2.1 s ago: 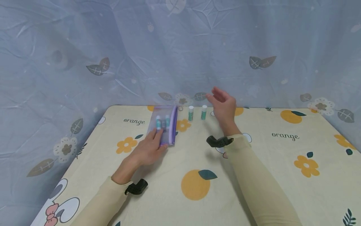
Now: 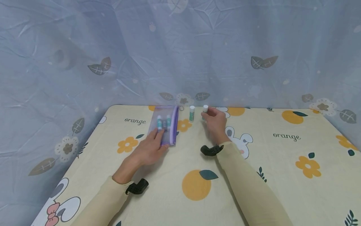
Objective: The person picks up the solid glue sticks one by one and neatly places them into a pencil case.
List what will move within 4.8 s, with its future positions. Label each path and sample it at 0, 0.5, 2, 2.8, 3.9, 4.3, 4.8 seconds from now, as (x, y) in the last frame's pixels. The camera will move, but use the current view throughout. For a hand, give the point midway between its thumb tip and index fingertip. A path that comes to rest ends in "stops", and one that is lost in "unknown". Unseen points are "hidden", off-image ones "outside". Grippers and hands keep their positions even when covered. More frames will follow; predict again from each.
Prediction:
green glue stick with white cap: (205, 112) (205, 112) (205, 97) (203, 94) (193, 93) (189, 94) (185, 96)
right hand: (204, 110) (204, 110) (204, 95) (202, 91) (192, 91) (187, 93) (184, 94)

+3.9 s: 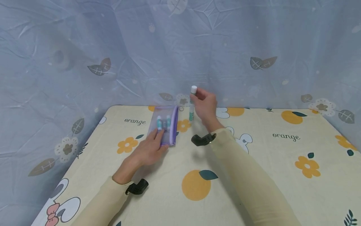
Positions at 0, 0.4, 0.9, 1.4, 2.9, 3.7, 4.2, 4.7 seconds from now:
green glue stick with white cap: (193, 94) (189, 95) (185, 96) (184, 97) (182, 106) (181, 113) stops
right hand: (192, 91) (187, 93) (183, 95) (182, 95) (180, 105) (180, 110) stops

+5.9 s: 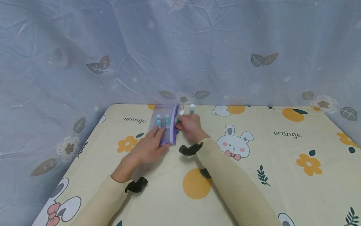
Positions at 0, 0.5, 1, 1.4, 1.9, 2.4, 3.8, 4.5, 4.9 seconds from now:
green glue stick with white cap: (179, 117) (176, 117) (170, 118) stops
right hand: (177, 116) (176, 117) (174, 117) (175, 116) (174, 115) (176, 114) (173, 102) (176, 98) (178, 96)

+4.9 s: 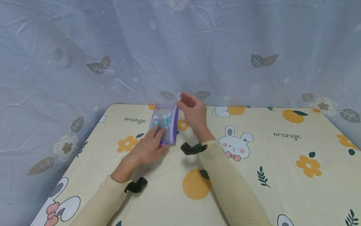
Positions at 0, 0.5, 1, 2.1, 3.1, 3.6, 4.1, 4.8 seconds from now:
right hand: (179, 97) (187, 93) (194, 91) (193, 103) (191, 111) stops

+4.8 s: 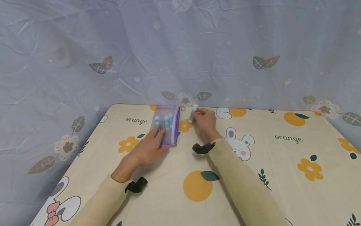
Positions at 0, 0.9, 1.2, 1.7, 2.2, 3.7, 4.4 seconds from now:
green glue stick with white cap: (193, 113) (187, 115) (186, 115) (183, 115) (179, 114) (168, 114) (169, 114)
right hand: (192, 112) (187, 113) (185, 114) (182, 115) (179, 114) (174, 113) (178, 114)

